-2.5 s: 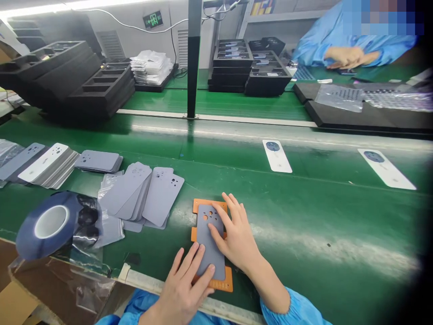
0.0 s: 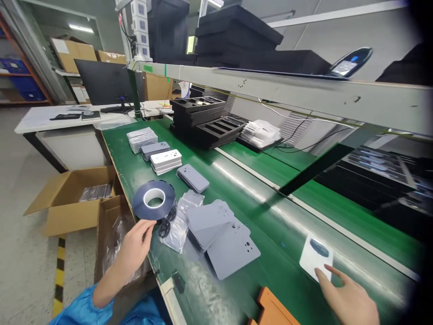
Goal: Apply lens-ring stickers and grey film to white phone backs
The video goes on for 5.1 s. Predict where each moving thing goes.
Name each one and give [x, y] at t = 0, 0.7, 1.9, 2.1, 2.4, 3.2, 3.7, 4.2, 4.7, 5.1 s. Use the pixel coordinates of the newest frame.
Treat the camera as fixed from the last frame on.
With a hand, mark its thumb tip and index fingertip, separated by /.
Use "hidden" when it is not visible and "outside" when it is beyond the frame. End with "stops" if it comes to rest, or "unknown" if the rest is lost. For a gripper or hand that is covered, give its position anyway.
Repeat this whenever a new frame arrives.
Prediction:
round black lens-ring sticker: hidden hidden [190, 255] [180, 247] [217, 274] outside outside outside outside outside
clear strip of lens-ring stickers: [167, 221] [177, 226] [186, 221] [184, 218] [185, 224] stops
left hand: [154, 229]/[159, 227] [173, 244]/[173, 236] [178, 256]/[185, 254] [169, 237]/[171, 245] [198, 252]/[195, 264] outside/[275, 322] outside outside/[278, 323] outside [235, 288]/[248, 270]

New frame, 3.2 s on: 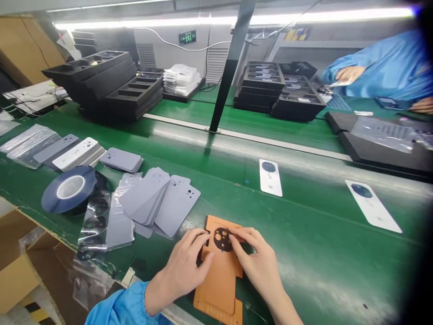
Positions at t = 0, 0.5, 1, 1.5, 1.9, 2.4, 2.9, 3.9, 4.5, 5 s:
white phone back with grey inner side: [177, 209] [177, 209] [177, 209] [177, 209] [179, 207] [185, 215] [230, 258] [222, 264] [222, 264] [206, 266]
left hand: [207, 253]/[214, 237] [212, 257]/[220, 236] [210, 257]/[218, 236] [211, 260]/[217, 238] [183, 236]/[186, 216] [172, 240]/[190, 229] [221, 314]/[233, 283] [211, 309]/[224, 287] [211, 314]/[223, 285] [187, 264]/[196, 250]
right hand: [231, 236]/[226, 233] [231, 235]/[226, 230] [236, 238]/[229, 231] [241, 241]/[232, 231] [244, 240]/[238, 231] [247, 241]/[240, 232] [245, 244]/[242, 220] [211, 261]/[214, 232] [229, 268]/[237, 244] [218, 292]/[215, 259]

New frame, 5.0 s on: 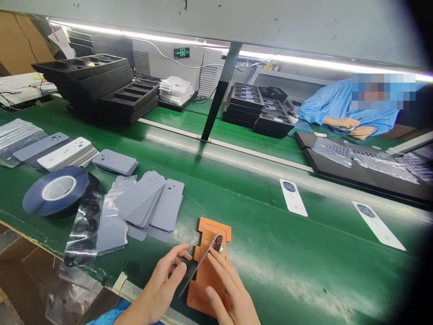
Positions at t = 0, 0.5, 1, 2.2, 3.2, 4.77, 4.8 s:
white phone back with grey inner side: [200, 264] [210, 274] [221, 273] [218, 268] [209, 273] [199, 258] [199, 257]
round black lens-ring sticker: [219, 243] hidden hidden hidden [210, 247] [194, 230] [193, 229]
left hand: [184, 261]/[190, 249] [201, 290]/[210, 273] [200, 253]/[206, 242] [220, 234]/[213, 247] [196, 238]/[218, 250] [188, 235]/[194, 239] [186, 234]/[192, 236]
right hand: [211, 287]/[209, 256] [228, 269]/[230, 250] [233, 259]/[231, 247] [243, 260]/[234, 250] [198, 285]/[192, 277] [202, 256]/[203, 247] [201, 253]/[203, 244]

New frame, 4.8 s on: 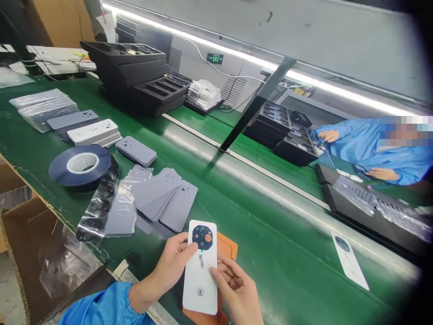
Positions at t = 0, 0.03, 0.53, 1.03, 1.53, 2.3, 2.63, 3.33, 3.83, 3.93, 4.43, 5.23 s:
white phone back with grey inner side: [201, 266] [201, 265] [241, 190] [249, 194] [259, 200] stops
round black lens-ring sticker: [202, 237] [201, 236] [242, 180] [247, 183] [254, 188] stops
round black lens-ring sticker: hidden hidden hidden hidden hidden [120, 227] [96, 217] [217, 254] [222, 250] stops
clear strip of lens-ring stickers: [99, 208] [99, 208] [99, 208] [96, 213] [114, 212] [118, 203] [116, 196] stops
left hand: [202, 242]/[202, 246] [200, 241]/[201, 243] [107, 238]/[116, 234] [79, 225]/[91, 219] [116, 242]/[120, 224] [121, 233]/[121, 226] [91, 219]/[94, 223] [200, 257]/[204, 255] [205, 261]/[214, 249] [206, 262]/[215, 248] [207, 262]/[217, 247] [200, 256]/[209, 244]
right hand: [210, 266]/[210, 257] [210, 263]/[210, 254] [248, 190]/[249, 190] unknown

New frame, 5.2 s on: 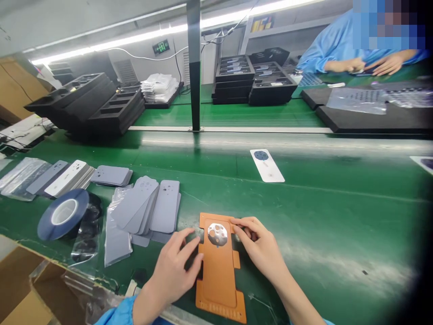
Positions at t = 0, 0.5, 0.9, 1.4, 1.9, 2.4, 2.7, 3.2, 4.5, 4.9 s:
white phone back with grey inner side: [165, 206] [171, 215] [213, 252] [221, 261] [219, 261] [218, 255] [218, 259] [195, 267] [224, 267] [223, 266]
round black lens-ring sticker: [217, 235] [217, 235] hidden hidden hidden hidden hidden [213, 243] hidden hidden
left hand: [193, 248]/[198, 233] [168, 243]/[179, 240] [205, 292]/[217, 292] [216, 307]/[225, 289] [211, 302]/[223, 289] [215, 302]/[225, 288] [223, 315]/[224, 282] [176, 261]/[193, 251] [204, 237]/[207, 240] [213, 231]/[212, 241]
right hand: [234, 223]/[229, 224] [236, 225]/[230, 224] [232, 238]/[224, 215] [232, 252]/[225, 224] [231, 247]/[224, 223] [198, 267]/[204, 230] [211, 259]/[212, 235] [211, 292]/[207, 258] [233, 260]/[233, 242] [234, 259]/[233, 242]

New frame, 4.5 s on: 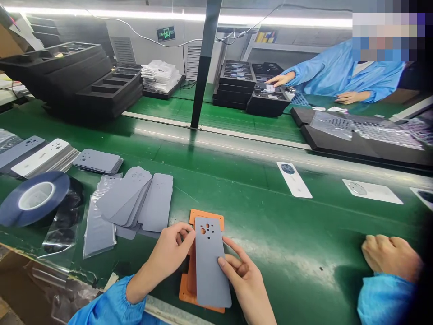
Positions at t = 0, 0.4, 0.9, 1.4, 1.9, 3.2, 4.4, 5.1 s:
white phone back with grey inner side: [212, 262] [211, 262] [178, 270] [179, 279] [184, 279] [224, 162] [237, 163] [237, 163]
round black lens-ring sticker: hidden hidden hidden [192, 250] [190, 248] [223, 153] [235, 154] [235, 154]
clear strip of lens-ring stickers: [64, 221] [64, 221] [64, 221] [64, 221] [64, 221] [64, 221] [64, 218] [85, 219]
left hand: [195, 233]/[196, 235] [203, 227]/[201, 237] [189, 234]/[188, 242] [181, 230]/[198, 261] [188, 247]/[190, 261] unknown
right hand: [221, 255]/[220, 238] [222, 255]/[220, 239] [227, 260]/[219, 251] [198, 238]/[191, 236] [203, 234]/[195, 235] [218, 162]/[221, 161] [57, 266]/[69, 259] [99, 258]/[78, 245]

